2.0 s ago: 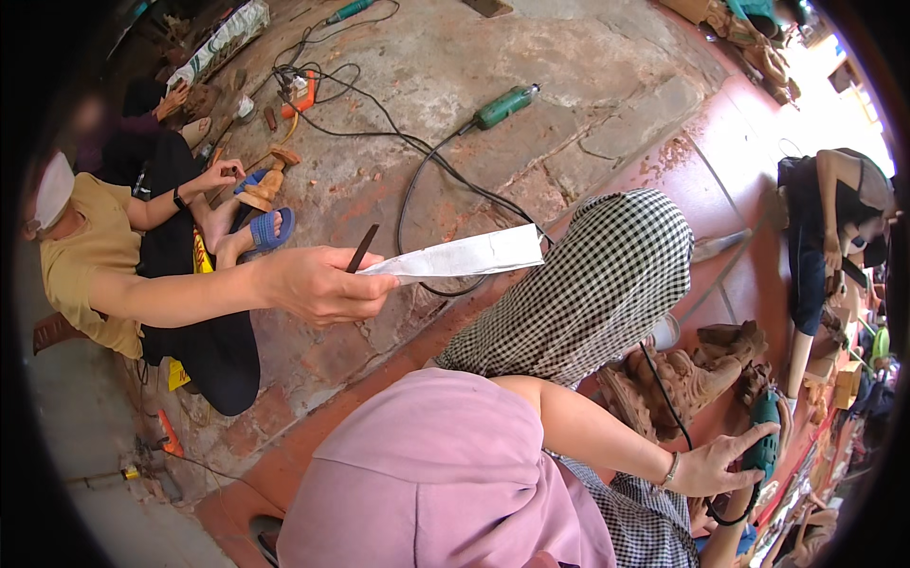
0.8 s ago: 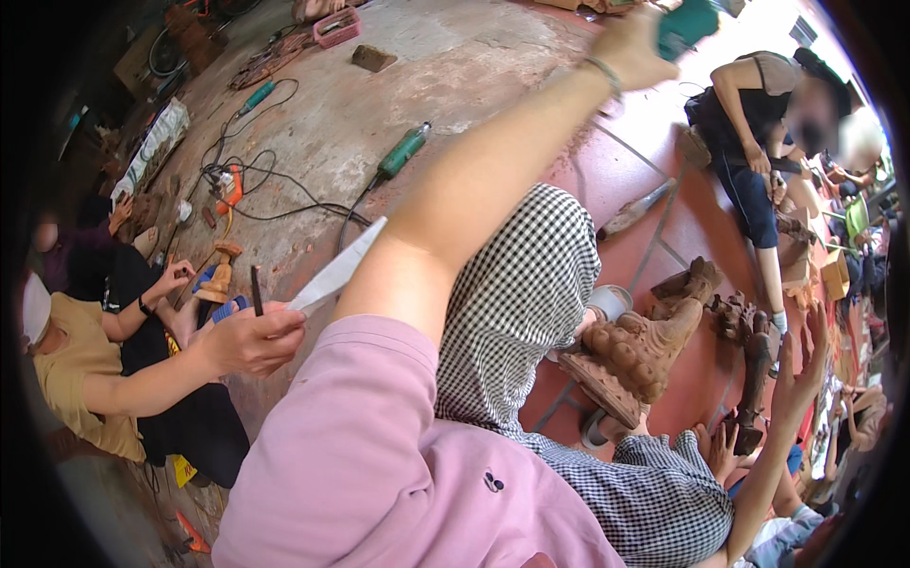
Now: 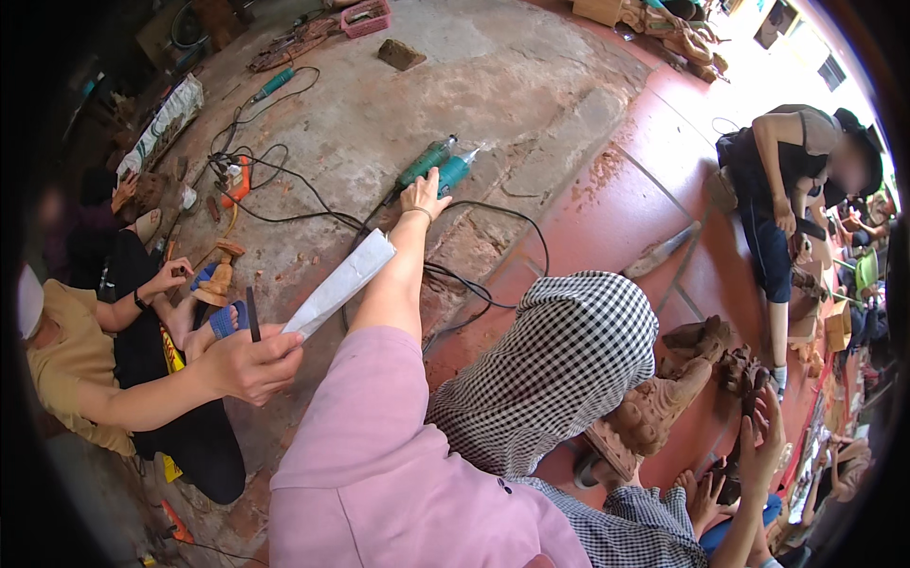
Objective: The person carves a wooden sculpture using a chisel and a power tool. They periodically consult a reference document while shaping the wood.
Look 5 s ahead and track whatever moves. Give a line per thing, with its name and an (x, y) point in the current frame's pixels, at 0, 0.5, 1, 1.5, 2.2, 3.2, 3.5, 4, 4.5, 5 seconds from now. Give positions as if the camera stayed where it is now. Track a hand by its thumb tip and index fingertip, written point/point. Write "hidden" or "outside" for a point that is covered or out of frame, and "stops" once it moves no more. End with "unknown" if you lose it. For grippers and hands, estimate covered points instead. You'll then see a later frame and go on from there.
folded printed paper sheet: (341, 284) (341, 284) (341, 284) (341, 284) (800, 354) (710, 383) (712, 373) (718, 380) (725, 383) (735, 379)
left hand: (448, 199)/(433, 168) (438, 198)/(427, 170) (355, 237)/(401, 267) (418, 167)/(448, 177) (792, 298)/(787, 310) (723, 378)/(712, 374) (717, 360)/(711, 368) (722, 368)/(712, 367) (726, 348)/(724, 366) (729, 362)/(723, 372)
right hand: (750, 420)/(769, 389) (735, 425)/(751, 389) (708, 424)/(724, 387) (703, 421)/(718, 383) (761, 367)/(739, 358) (714, 405)/(717, 399) (711, 409)/(718, 400) (722, 397)/(732, 385) (715, 398)/(722, 392) (698, 393)/(709, 387)

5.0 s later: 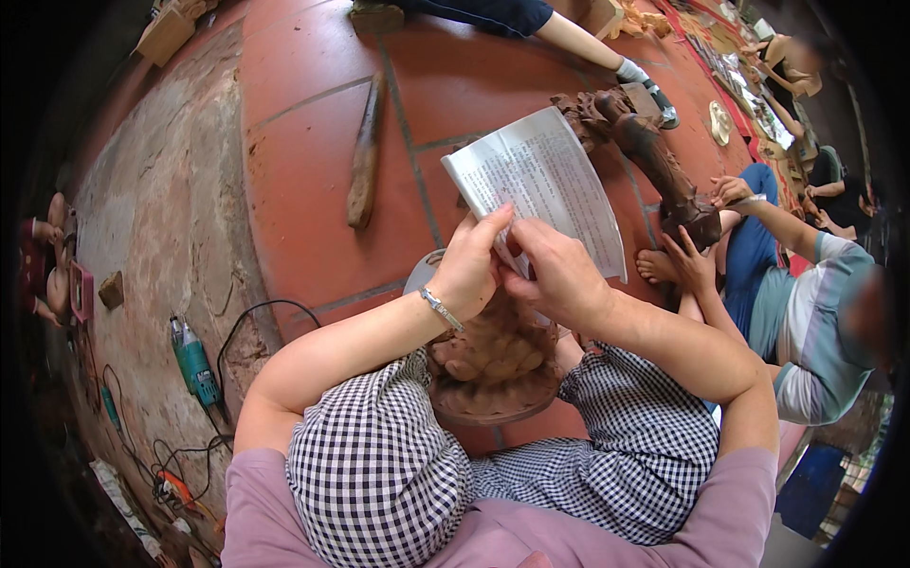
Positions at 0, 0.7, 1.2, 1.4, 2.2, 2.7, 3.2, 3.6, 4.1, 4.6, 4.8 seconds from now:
folded printed paper sheet: (537, 199) (547, 207) (545, 209) (550, 209) (542, 208) (533, 202) (505, 215) (484, 190) (355, 182) (316, 247) (359, 285)
long dark pointed scraper blade: hidden hidden hidden hidden (499, 240) (499, 231) (522, 217) (530, 212) (525, 229) (565, 216) (563, 219)
short metal scraper blade with square end: hidden hidden hidden hidden hidden hidden (501, 259) (468, 231) (334, 225) hidden hidden
left hand: (501, 200)/(519, 202) (499, 201)/(519, 208) (502, 204)/(527, 209) (505, 204)/(522, 218) (482, 197)/(517, 202) (484, 199)/(513, 201) (494, 214)/(504, 198) (457, 198)/(461, 179) (315, 201)/(314, 193) (303, 233)/(281, 233) (470, 196)/(479, 169)
right hand: (503, 275)/(511, 249) (500, 266)/(501, 244) (494, 273)/(512, 260) (493, 279)/(509, 253) (508, 249)/(504, 248) (514, 233)/(509, 231) (533, 220)/(528, 216) (530, 220)/(531, 216) (536, 243)/(533, 227) (537, 224)/(525, 209) (524, 248)/(519, 224)

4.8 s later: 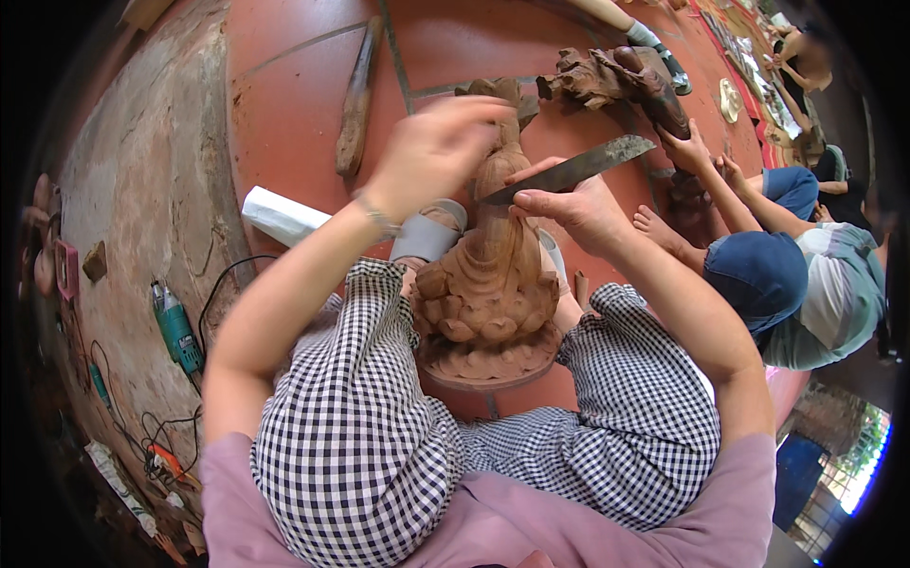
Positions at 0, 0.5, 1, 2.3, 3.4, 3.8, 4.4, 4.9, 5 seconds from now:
long dark pointed scraper blade: (569, 172) (586, 214) (603, 164) (581, 160) (596, 134) (581, 114) (564, 149) (578, 139) (592, 128)
left hand: (469, 142)/(480, 113) (579, 217)/(577, 201) (597, 180)/(594, 162) (596, 169)/(591, 152) (601, 152)/(585, 129) (579, 129)/(569, 109) (569, 144)/(555, 129) (579, 152)/(569, 133) (590, 149)/(574, 126)
right hand: (525, 199)/(520, 174) (530, 229)/(531, 200) (530, 193)/(533, 170) (548, 183)/(542, 169) (532, 166)/(528, 147) (524, 147)/(523, 132) (521, 185)/(514, 160) (524, 175)/(520, 162) (526, 165)/(523, 154)

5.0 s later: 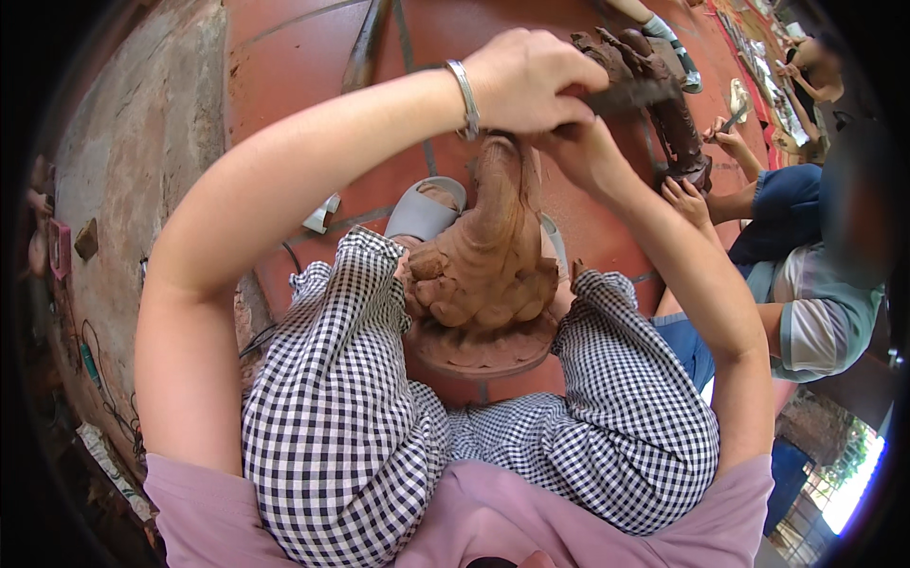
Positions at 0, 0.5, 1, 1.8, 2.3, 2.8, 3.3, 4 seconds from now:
long dark pointed scraper blade: (590, 106) (576, 198) (555, 208) (566, 197) (603, 149) (563, 192) (588, 130) hidden
left hand: (586, 128)/(570, 103) (584, 183)/(578, 166) (566, 204)/(571, 191) (584, 187)/(585, 176) (592, 159)/(589, 148) (586, 174)/(579, 158) (583, 138)/(590, 127) (580, 127)/(571, 117)
right hand: (516, 143)/(514, 131) (516, 209)/(512, 176) (511, 226)/(511, 199) (519, 212)/(522, 179) (521, 180)/(522, 158) (511, 197)/(509, 165) (525, 166)/(520, 140) (511, 184)/(506, 147)

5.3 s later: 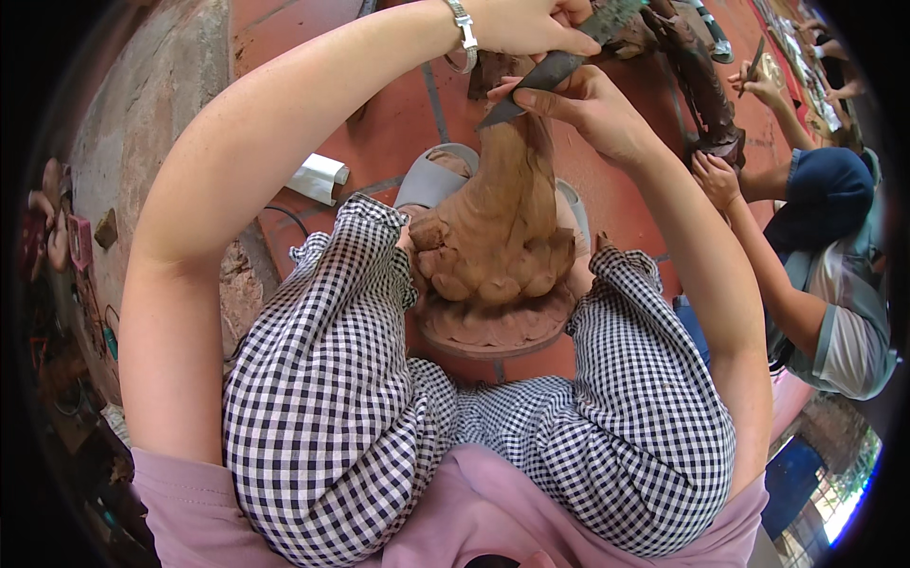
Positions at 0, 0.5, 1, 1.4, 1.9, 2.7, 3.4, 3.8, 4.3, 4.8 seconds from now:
folded printed paper sheet: (316, 177) (316, 177) (316, 177) (301, 166) (326, 134) (338, 126) (323, 140) (325, 141) (320, 144) (316, 144)
long dark pointed scraper blade: (552, 68) (315, 58) (303, 177) (293, 197) (300, 164) (327, 130) stops
left hand: (579, 48)/(554, 36) (313, 40)/(320, 47) (286, 162)/(289, 168) (278, 180)/(290, 173) (286, 149)/(297, 140) (326, 122)/(324, 135) (293, 174)/(284, 162) (291, 178)/(272, 173) (289, 184)/(277, 184) (284, 182)/(275, 189)
right hand: (518, 98)/(502, 93) (570, 121)/(552, 140) (507, 232)/(505, 223) (358, 178)/(347, 182) (360, 160)/(338, 135) (384, 120)/(371, 78) (386, 125)/(371, 114) (395, 126)/(383, 108) (394, 129)/(381, 109) (385, 130)/(381, 121)

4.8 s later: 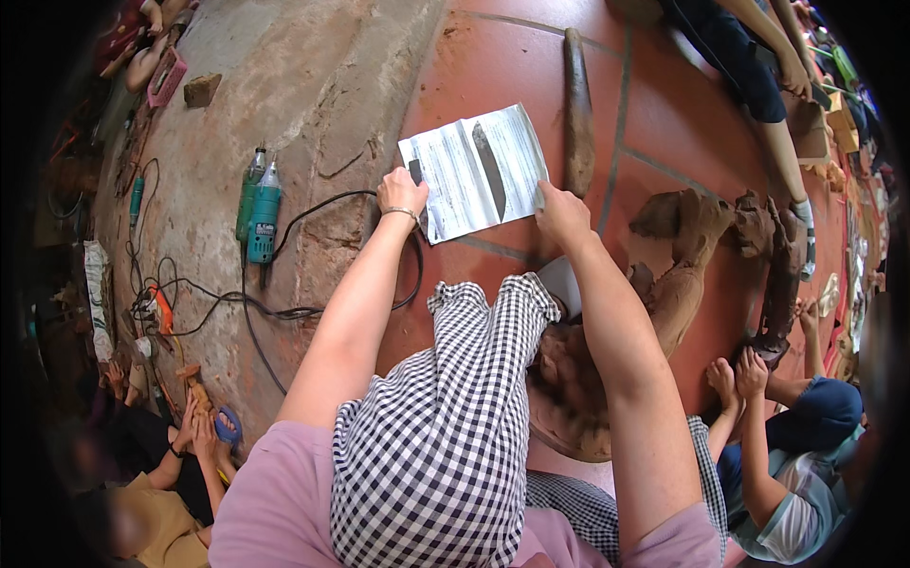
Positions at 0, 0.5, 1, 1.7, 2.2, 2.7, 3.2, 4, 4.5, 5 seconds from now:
folded printed paper sheet: (473, 172) (470, 168) (499, 230) stops
short metal scraper blade with square end: (417, 182) (459, 170) (538, 152) (736, 335) (709, 332) (714, 330) (715, 333) (736, 311) (713, 293) (712, 248)
left hand: (420, 183)/(406, 182) (402, 174)/(395, 173) (528, 121)/(523, 122) (759, 341)/(750, 322) (730, 335)/(717, 323) (733, 332)/(722, 319) (717, 340)/(725, 328) (729, 321)/(740, 309) (727, 290)/(729, 279) (721, 251)/(717, 242)
right hand: (546, 205)/(545, 193) (532, 183)/(535, 164) (591, 184)/(584, 170) (729, 324)/(720, 311) (709, 329)/(698, 307) (699, 339)/(683, 327) (673, 320)/(679, 306) (688, 299)/(702, 282) (682, 285)/(694, 258) (676, 267)/(683, 247)

